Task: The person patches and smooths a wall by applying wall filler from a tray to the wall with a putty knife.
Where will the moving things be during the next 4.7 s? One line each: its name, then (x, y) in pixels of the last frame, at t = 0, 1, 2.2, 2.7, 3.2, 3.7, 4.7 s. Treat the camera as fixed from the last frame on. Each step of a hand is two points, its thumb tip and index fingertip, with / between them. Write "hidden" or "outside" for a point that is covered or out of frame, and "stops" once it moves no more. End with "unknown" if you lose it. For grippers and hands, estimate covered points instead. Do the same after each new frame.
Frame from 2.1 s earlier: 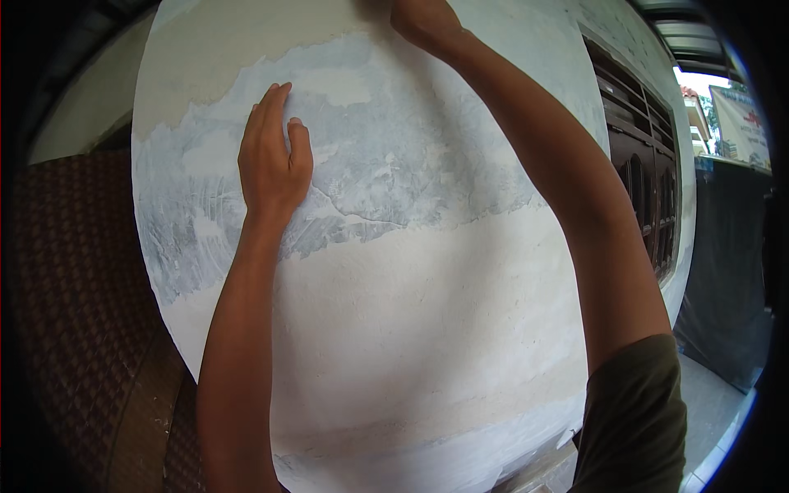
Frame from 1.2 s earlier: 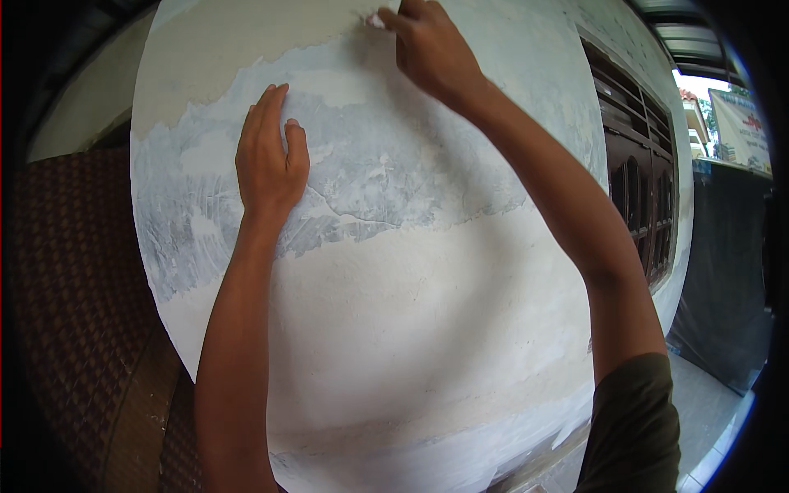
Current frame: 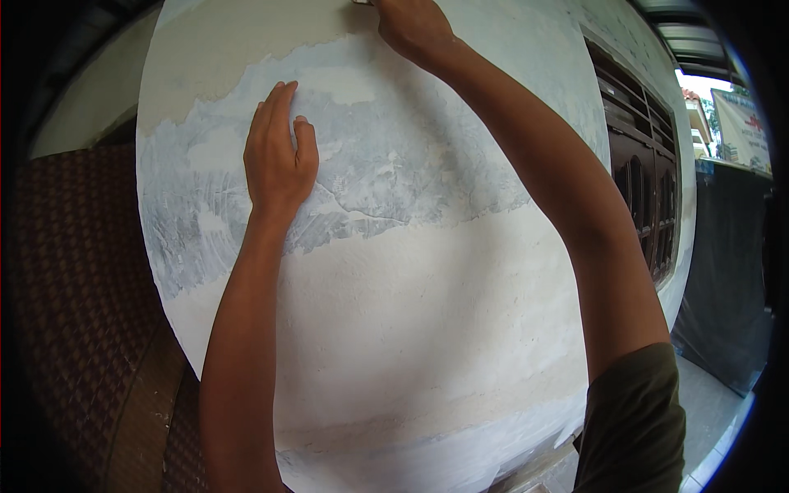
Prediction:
red putty knife: (364, 2) hidden (379, 8) (478, 188) (543, 355) (572, 442) outside
right hand: (386, 8)/outside (393, 5)/outside (401, 12)/(392, 4) (489, 181)/(472, 181) (562, 349)/(547, 345) (581, 443)/(577, 440) outside

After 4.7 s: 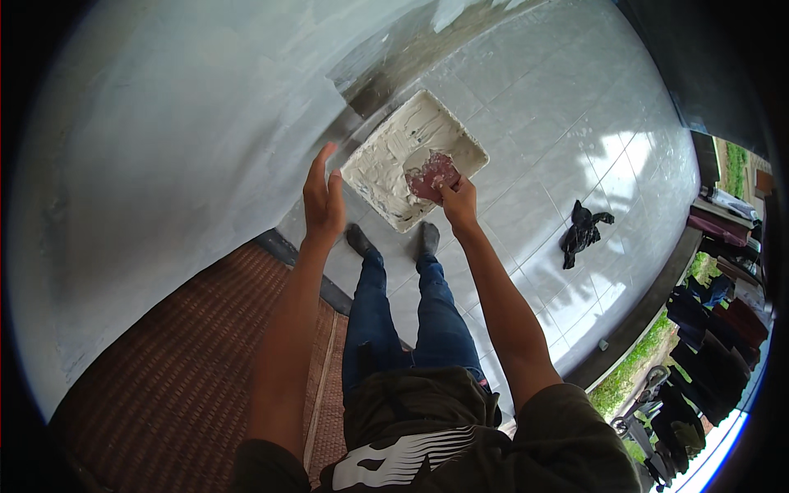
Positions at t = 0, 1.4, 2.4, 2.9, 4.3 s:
red putty knife: (432, 175) (408, 146) (398, 149) (389, 164) hidden
left hand: (333, 172)/(329, 144) (350, 179)/(348, 160) (352, 180)/(350, 163) (338, 182)/(335, 159) unknown
right hand: (434, 179)/(437, 177) (408, 145)/(411, 144) (398, 149)/(402, 150) (392, 163)/(392, 159) unknown

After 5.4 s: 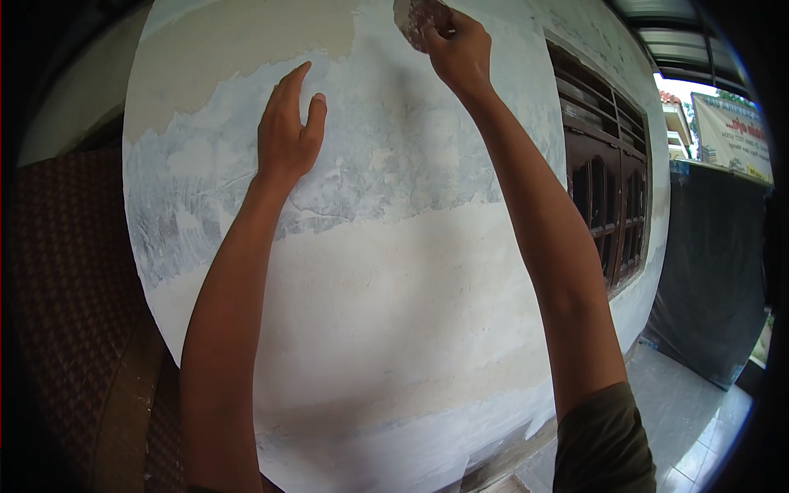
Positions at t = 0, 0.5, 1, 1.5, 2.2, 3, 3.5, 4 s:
red putty knife: (420, 21) outside (368, 29) (369, 22) (365, 29) (361, 19) (359, 12) (357, 33)
left hand: (314, 97)/(308, 65) (327, 107)/(310, 69) (323, 108)/(304, 72) (324, 102)/(309, 65) (313, 98)/(309, 67) (312, 99)/(307, 67) (311, 100)/(304, 70) (307, 103)/(300, 73)
right hand: (430, 31)/(432, 21) outside (390, 39)/(379, 31) (392, 34)/(378, 23) (389, 35)/(384, 34) (389, 4)/(378, 2) (390, 14)/(376, 8) (383, 28)/(368, 24)

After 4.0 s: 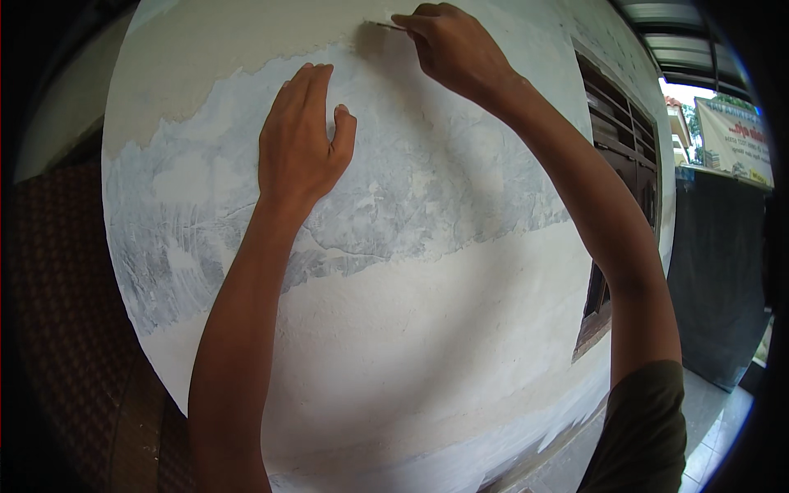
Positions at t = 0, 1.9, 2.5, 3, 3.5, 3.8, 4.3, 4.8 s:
red putty knife: (390, 26) hidden outside hidden hidden hidden hidden outside
right hand: (422, 23)/(402, 17) outside outside outside outside outside (452, 10)/outside (447, 15)/(428, 3)

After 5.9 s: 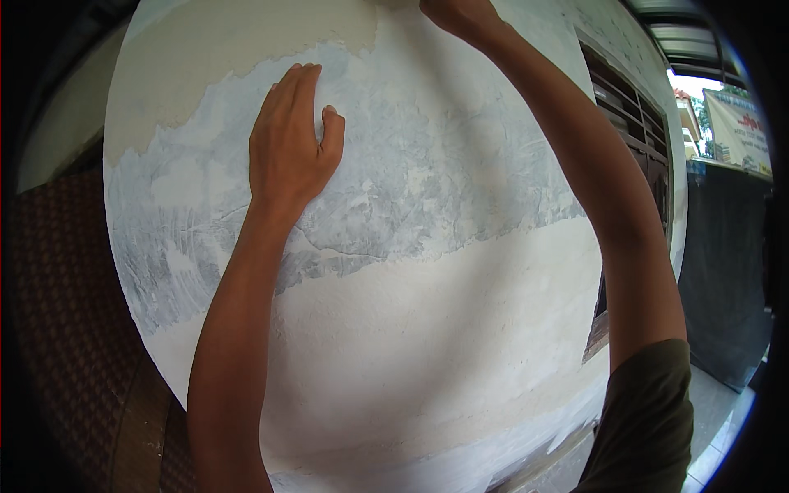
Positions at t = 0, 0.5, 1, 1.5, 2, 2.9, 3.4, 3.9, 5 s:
red putty knife: hidden hidden hidden (410, 5) (419, 15) (394, 12) (380, 10) (502, 108) (562, 472)
left hand: (326, 107)/(318, 68) (321, 110)/(312, 70) (319, 110)/(310, 71) (317, 111)/(308, 72) (316, 110)/(311, 69) (320, 108)/(312, 68) (324, 104)/(320, 65) (319, 129)/(307, 92) (504, 472)/(502, 451)
right hand: outside outside outside (434, 10)/outside (441, 26)/(424, 18) (423, 1)/outside (406, 18)/(395, 14) (513, 115)/(503, 102) (567, 473)/(565, 467)

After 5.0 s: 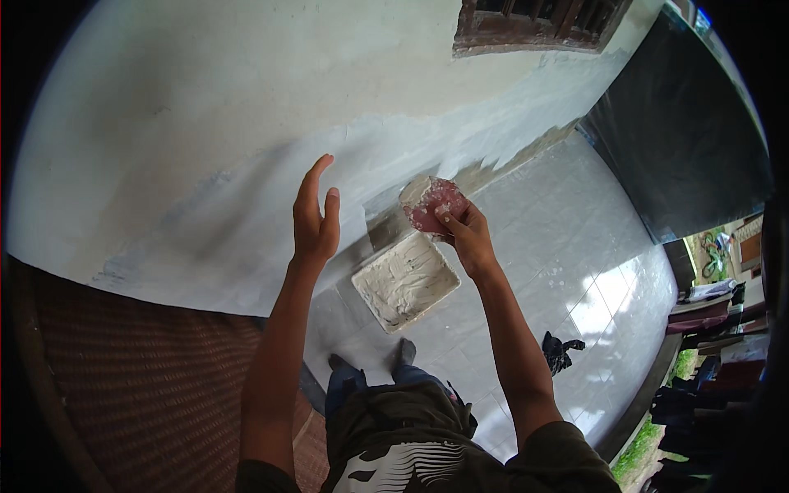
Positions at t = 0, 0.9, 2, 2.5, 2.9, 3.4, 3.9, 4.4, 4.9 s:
red putty knife: (433, 205) (414, 296) (388, 282) (382, 285) (388, 288) (395, 232) (318, 70) hidden hidden
left hand: (331, 190)/(326, 158) (354, 278)/(350, 263) (350, 285)/(347, 273) (344, 287)/(341, 274) (337, 271)/(334, 256) (315, 210)/(311, 178) (147, 104)/(160, 38) unknown
right hand: (438, 208)/(438, 199) (414, 298)/(417, 300) (388, 283)/(391, 288) (380, 284)/(382, 282) (389, 289)/(386, 281) (402, 241)/(391, 223) (338, 86)/(324, 58) unknown

